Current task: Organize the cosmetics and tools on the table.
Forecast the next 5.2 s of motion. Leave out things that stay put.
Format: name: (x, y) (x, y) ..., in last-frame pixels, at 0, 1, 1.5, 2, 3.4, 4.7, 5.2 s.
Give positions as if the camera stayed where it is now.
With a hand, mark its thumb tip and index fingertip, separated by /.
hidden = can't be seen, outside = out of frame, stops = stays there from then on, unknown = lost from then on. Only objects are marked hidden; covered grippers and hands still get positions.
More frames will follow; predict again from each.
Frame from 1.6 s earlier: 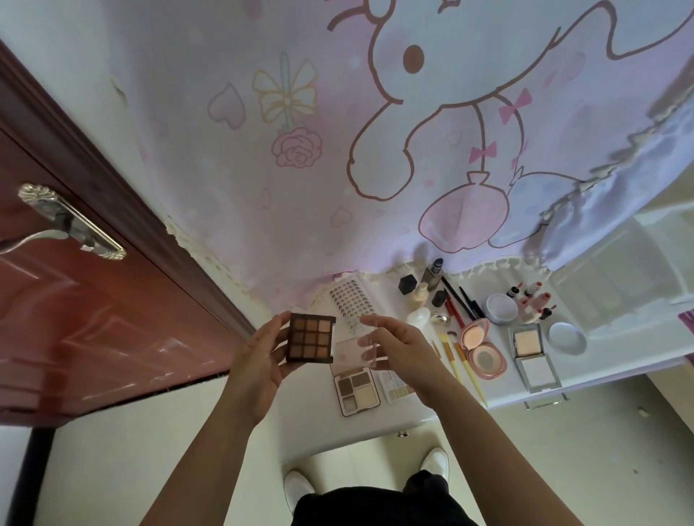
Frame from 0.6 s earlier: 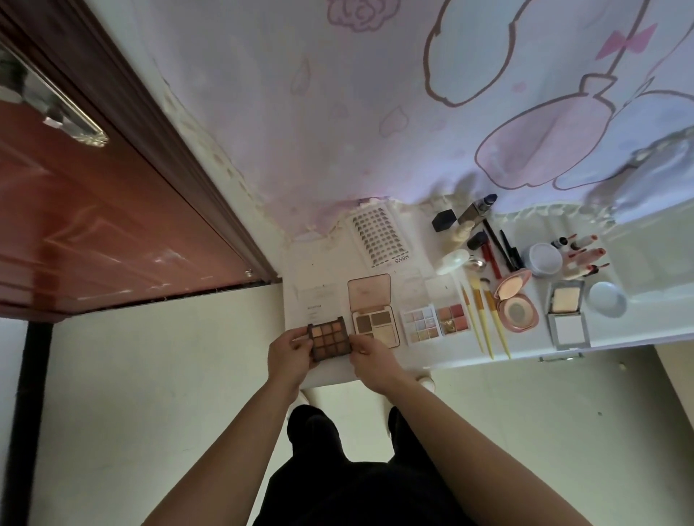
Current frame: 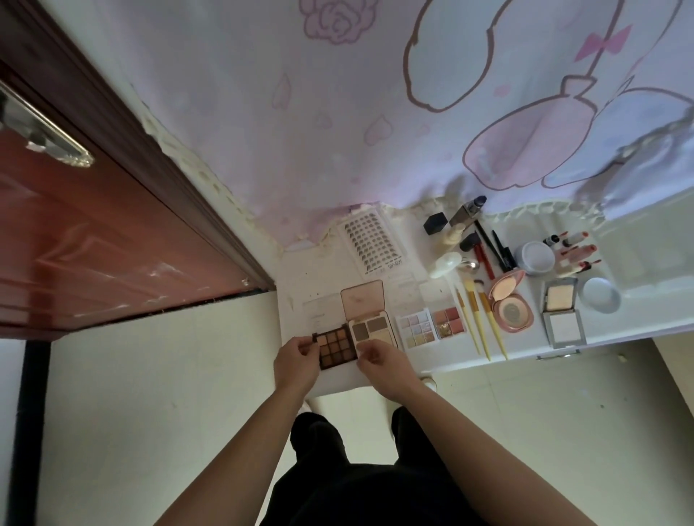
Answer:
clear false eyelash case: (373, 243) (363, 228) (360, 222) (367, 241) (384, 245) (382, 233) (386, 234)
left hand: (314, 344)/(312, 339) (288, 283)/(302, 261) (317, 183)/(322, 191) (352, 196)/(334, 167) (398, 255)/(380, 169) (336, 196)/(366, 184) (334, 197)/(328, 172)
right hand: (364, 359)/(355, 348) (354, 260)/(377, 221) (364, 253)/(371, 204) (385, 292)/(365, 222) (383, 304)/(385, 221) (371, 317)/(405, 189) (421, 249)/(414, 218)

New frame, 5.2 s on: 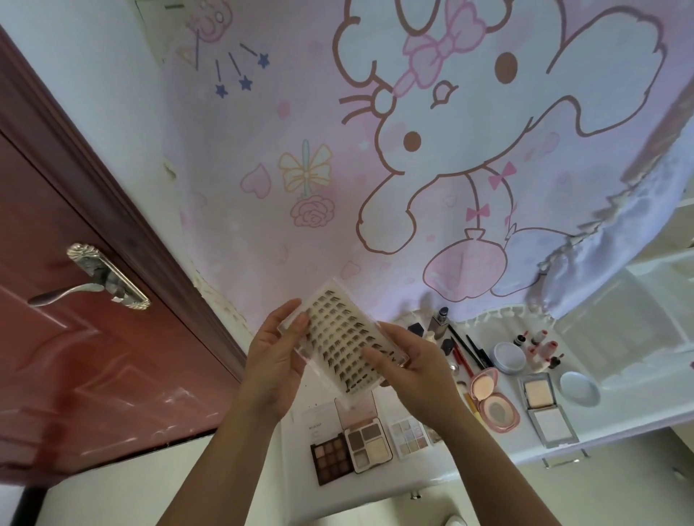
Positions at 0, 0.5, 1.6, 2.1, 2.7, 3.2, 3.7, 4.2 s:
clear false eyelash case: (342, 339) (342, 347) (331, 342) (335, 330) (349, 335) (368, 333) (350, 335) (349, 339)
left hand: (309, 318)/(306, 302) (330, 324)/(320, 297) (300, 296)/(312, 298) (303, 319)/(303, 298) (338, 331)/(346, 329) (353, 348)/(355, 322) (326, 331)/(324, 311) (345, 335)/(330, 300)
right hand: (368, 349)/(362, 328) (354, 356)/(339, 335) (350, 394)/(346, 347) (375, 324)/(352, 325) (357, 345)/(383, 283) (370, 341)/(390, 288) (362, 342)/(361, 330) (353, 350)/(344, 326)

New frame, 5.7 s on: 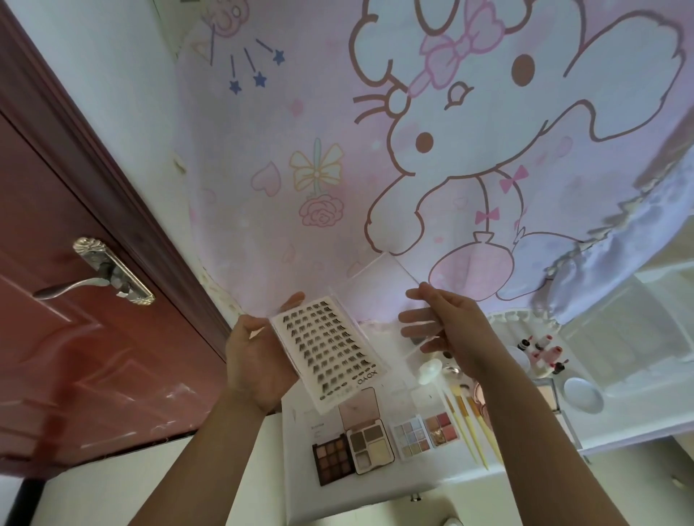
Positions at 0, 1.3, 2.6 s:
clear false eyelash case: (327, 350) (331, 365) (333, 360)
left hand: (278, 320)/(309, 299) (300, 361)/(299, 349) (303, 337)/(303, 336)
right hand: (424, 285)/(407, 296) (364, 344)/(357, 333) (359, 330)/(356, 333)

